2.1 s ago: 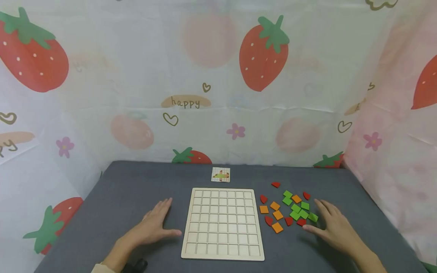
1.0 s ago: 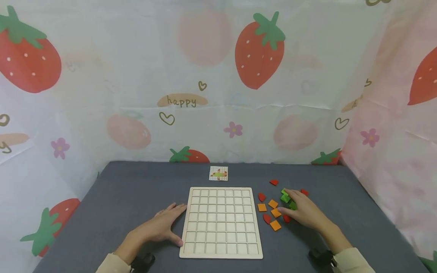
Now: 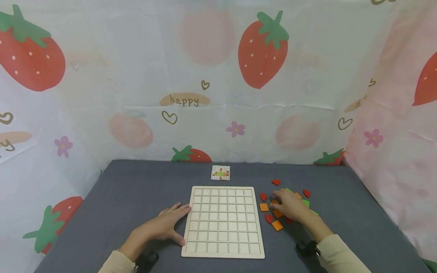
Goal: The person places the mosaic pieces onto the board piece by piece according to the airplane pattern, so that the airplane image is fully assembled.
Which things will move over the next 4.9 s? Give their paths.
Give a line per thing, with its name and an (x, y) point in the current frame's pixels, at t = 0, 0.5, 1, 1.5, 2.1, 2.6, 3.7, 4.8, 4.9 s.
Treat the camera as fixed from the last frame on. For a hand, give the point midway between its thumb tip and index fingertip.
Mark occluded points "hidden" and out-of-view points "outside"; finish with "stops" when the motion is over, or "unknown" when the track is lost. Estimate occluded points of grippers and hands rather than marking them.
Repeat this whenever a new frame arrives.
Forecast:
orange square mosaic tile: (274, 202) (274, 202) (272, 202) (262, 208) (252, 215) stops
right hand: (264, 195) (264, 198) (261, 199) (252, 204) (243, 211) (243, 212) (250, 201) (273, 193) (276, 194)

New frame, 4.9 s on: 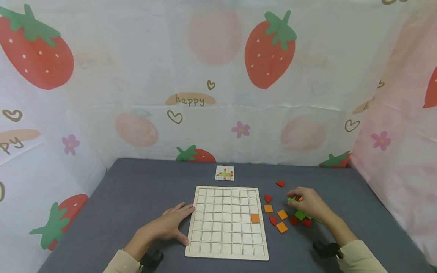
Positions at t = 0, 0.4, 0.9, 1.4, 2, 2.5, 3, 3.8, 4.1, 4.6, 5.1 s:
red quarter-circle mosaic tile: (312, 195) (312, 195) (311, 195) (311, 194) (313, 196) (317, 200) (318, 201) (317, 200) (317, 199) (308, 197) (301, 194)
right hand: (280, 195) (295, 191) (300, 192) (298, 192) (301, 194) (305, 197) (308, 198) (306, 199) (305, 198) (297, 195) (290, 192)

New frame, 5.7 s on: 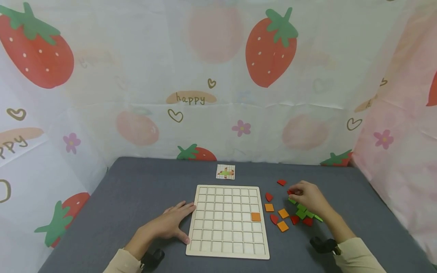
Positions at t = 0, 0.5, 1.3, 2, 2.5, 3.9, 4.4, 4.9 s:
red quarter-circle mosaic tile: (292, 192) (281, 192) (267, 195) (260, 199) (256, 202) (254, 206) stops
right hand: (281, 191) (271, 191) (258, 193) (251, 197) (247, 201) stops

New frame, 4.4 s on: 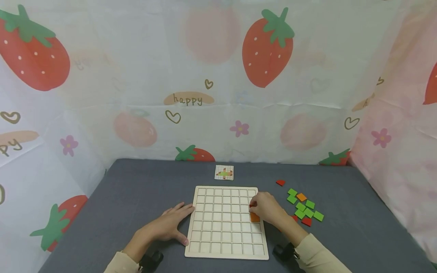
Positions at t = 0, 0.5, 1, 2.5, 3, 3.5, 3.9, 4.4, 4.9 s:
right hand: (244, 204) (244, 204) (261, 194) (295, 214) (296, 215) (295, 219) stops

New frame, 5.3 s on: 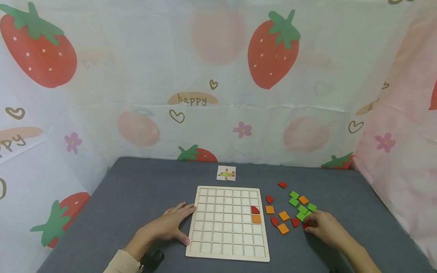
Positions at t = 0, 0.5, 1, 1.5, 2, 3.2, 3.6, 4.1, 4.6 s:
red quarter-circle mosaic tile: (307, 225) (305, 227) (304, 229) (299, 224) (290, 219) (269, 221) (261, 224) (258, 227) (257, 229)
right hand: (294, 222) (293, 225) (292, 226) (285, 220) (279, 214) (260, 216) (252, 220) (249, 223) (250, 225)

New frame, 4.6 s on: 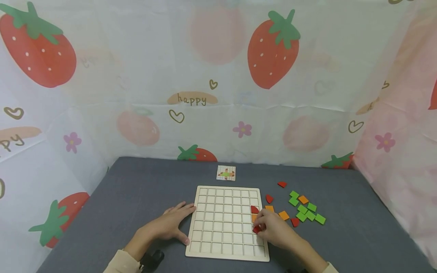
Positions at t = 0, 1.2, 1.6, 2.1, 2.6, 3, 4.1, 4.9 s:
right hand: (250, 225) (248, 222) (248, 223) (249, 224) (249, 222) (255, 217) (273, 210) (273, 211)

